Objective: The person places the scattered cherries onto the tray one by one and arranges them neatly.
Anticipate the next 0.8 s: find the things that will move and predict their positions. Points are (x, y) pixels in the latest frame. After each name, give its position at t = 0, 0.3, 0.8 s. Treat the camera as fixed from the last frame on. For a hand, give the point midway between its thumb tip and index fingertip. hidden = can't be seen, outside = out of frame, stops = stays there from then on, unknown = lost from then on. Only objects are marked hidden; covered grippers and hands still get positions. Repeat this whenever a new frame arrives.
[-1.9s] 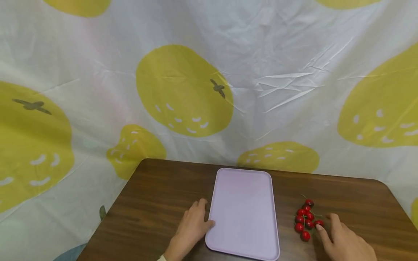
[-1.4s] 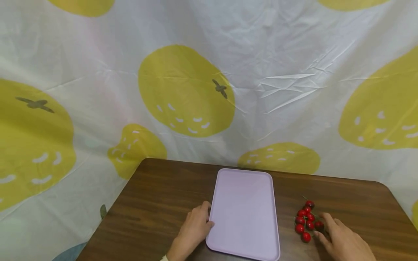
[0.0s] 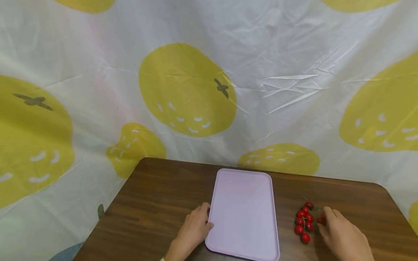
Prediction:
red cherry: (321, 220) (300, 210) (268, 195)
right hand: (315, 218) (304, 208) (265, 193)

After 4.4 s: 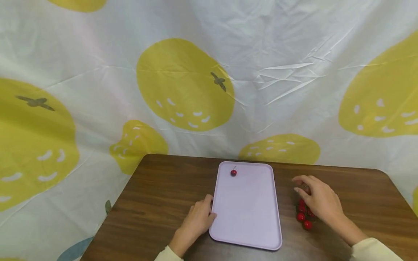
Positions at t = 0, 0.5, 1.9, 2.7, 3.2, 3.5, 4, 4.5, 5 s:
dark red cherry: (310, 194) (310, 193) (309, 185) (259, 178) (247, 177) (242, 174) stops
right hand: (291, 182) (306, 187) (304, 183) (258, 176) (247, 175) (244, 173) stops

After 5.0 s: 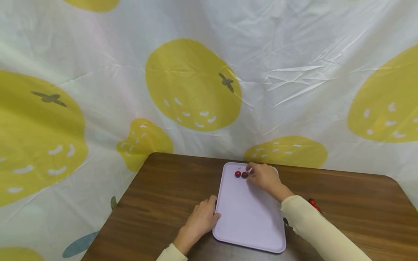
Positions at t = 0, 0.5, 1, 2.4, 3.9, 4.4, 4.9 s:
red cherry: (316, 210) (316, 210) (316, 210) (315, 208) (313, 193) (287, 178) (263, 170)
right hand: (248, 172) (260, 176) (300, 171) (311, 204) (307, 189) (283, 176) (260, 167)

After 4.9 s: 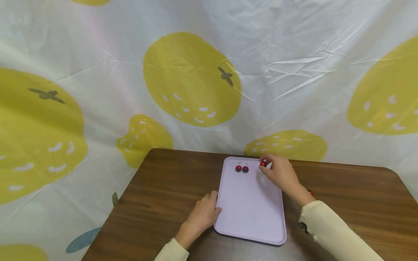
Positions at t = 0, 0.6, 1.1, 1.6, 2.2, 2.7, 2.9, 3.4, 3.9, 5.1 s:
red cherry: (263, 165) (254, 167) stops
dark red cherry: (311, 193) (311, 193) (311, 193) (311, 193) (311, 193) (310, 193) (310, 193) (309, 194) (308, 194) (283, 175)
right hand: (260, 162) (252, 167) (250, 168) (251, 168) (262, 170) (289, 176) (299, 177) (307, 186) (303, 186) (279, 172)

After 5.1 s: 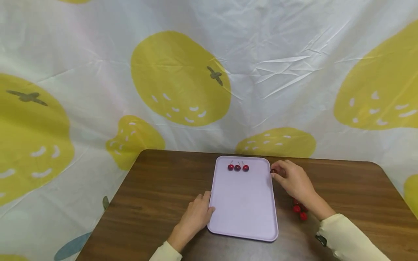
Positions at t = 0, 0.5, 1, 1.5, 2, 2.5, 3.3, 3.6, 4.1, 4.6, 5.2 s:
dark red cherry: (274, 172) (244, 176) (232, 173) (230, 174) (229, 178) (228, 177) (229, 176) stops
right hand: (270, 170) (243, 174) (232, 170) (230, 173) (231, 177) (230, 176) (230, 174) (235, 171) (254, 170) (236, 173) (231, 173)

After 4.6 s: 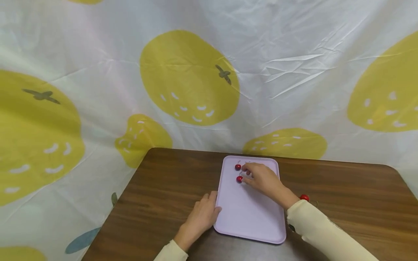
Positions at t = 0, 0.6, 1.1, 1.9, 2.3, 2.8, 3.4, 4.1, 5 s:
red cherry: (304, 198) (304, 198) (304, 198) (304, 198) (304, 198) (304, 198) (303, 199) (291, 179) (250, 173)
right hand: (244, 173) (238, 174) (236, 175) (268, 164) (292, 169) (298, 186) (298, 194) (285, 177) (249, 172)

